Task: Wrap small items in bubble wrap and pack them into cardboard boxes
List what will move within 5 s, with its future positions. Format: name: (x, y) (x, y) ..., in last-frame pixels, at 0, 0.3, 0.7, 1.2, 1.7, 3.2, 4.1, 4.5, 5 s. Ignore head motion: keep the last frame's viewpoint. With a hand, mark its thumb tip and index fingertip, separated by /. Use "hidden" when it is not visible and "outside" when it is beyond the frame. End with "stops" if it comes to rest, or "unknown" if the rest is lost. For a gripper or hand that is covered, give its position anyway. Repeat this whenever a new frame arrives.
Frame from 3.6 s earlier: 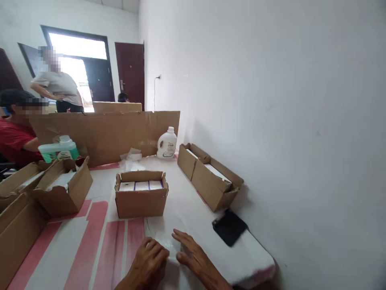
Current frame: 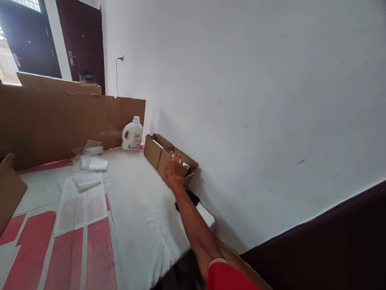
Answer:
cardboard box with torn flaps holding a white package: (178, 168) (174, 171) (119, 196) (108, 199) (100, 194) stops
bubble wrap sheet: (87, 182) (87, 182) (87, 182) (87, 176) (41, 164) (90, 254) (107, 266) (92, 269) (98, 266)
right hand: (168, 162)/(169, 154) (169, 172)/(168, 172) (138, 196)/(133, 204) (129, 199)/(123, 192) (121, 243)/(118, 243) (112, 246)/(120, 246) (134, 243)/(137, 246) (119, 223)/(124, 222) outside/(82, 247)

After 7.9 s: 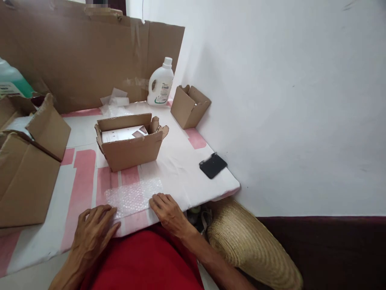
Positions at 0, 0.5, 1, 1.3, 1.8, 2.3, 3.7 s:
bubble wrap sheet: (134, 198) (151, 195) (159, 195) (156, 194) (164, 190) (161, 188) (162, 193)
left hand: (116, 220)/(117, 210) (142, 224)/(147, 218) (148, 219)/(155, 217) (148, 219)/(155, 218) (161, 220)/(167, 209) (154, 199)/(154, 191) (152, 206)/(164, 196)
right hand: (156, 208)/(150, 204) (171, 189)/(167, 188) (170, 187)/(166, 178) (167, 188)/(164, 177) (170, 214)/(163, 212) (170, 200)/(171, 206) (167, 191)/(166, 186)

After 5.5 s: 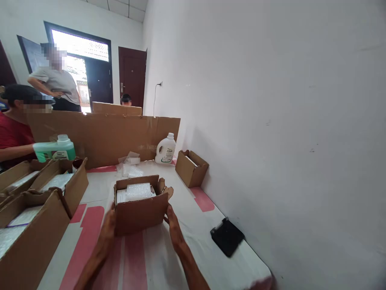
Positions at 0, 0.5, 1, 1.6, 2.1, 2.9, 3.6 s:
cardboard box with torn flaps holding a white package: (141, 205) (145, 208) (112, 199) (89, 182) stops
small cardboard box holding a white package: (191, 168) (191, 168) (191, 168) (191, 168) (191, 168) (170, 175) (142, 190)
long bubble wrap sheet: (135, 172) (135, 172) (135, 172) (135, 172) (135, 172) (131, 171) (101, 282)
left hand: (106, 206)/(107, 195) (126, 229)/(116, 209) unknown
right hand: (173, 203)/(165, 197) (171, 213)/(171, 202) (140, 180)/(132, 180) (111, 159)/(99, 166) (165, 169)/(167, 161) (177, 180)/(176, 184) (155, 198)/(153, 203)

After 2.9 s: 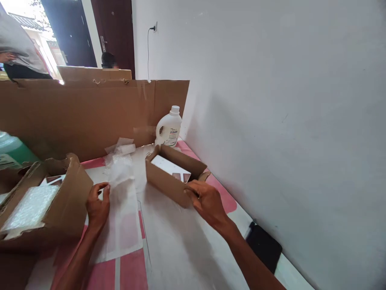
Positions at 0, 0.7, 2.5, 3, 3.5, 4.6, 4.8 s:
small cardboard box holding a white package: (175, 175) (132, 219) (130, 229) stops
long bubble wrap sheet: (119, 172) outside hidden outside outside outside outside
left hand: (109, 186)/(109, 186) outside unknown
right hand: (189, 190)/(188, 196) (155, 240)/(152, 250) unknown

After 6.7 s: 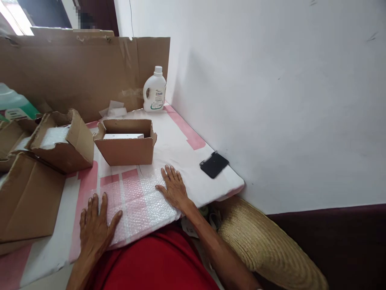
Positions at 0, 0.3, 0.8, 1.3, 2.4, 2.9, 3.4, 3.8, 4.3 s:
long bubble wrap sheet: (130, 208) (129, 210) (129, 220) (125, 213) (132, 202) (129, 202) (125, 206) stops
left hand: (116, 211)/(104, 195) (98, 229)/(83, 207) (73, 260)/(90, 236) (79, 238)/(80, 236) (85, 229)/(88, 222) (97, 219)/(101, 209) (130, 211)/(130, 195) stops
right hand: (157, 185)/(162, 169) (160, 191)/(165, 169) (179, 216)/(167, 200) (173, 200)/(170, 198) (170, 190)/(173, 192) (169, 189)/(172, 189) (137, 215)/(138, 195) (172, 194)/(178, 180) (168, 187)/(170, 190)

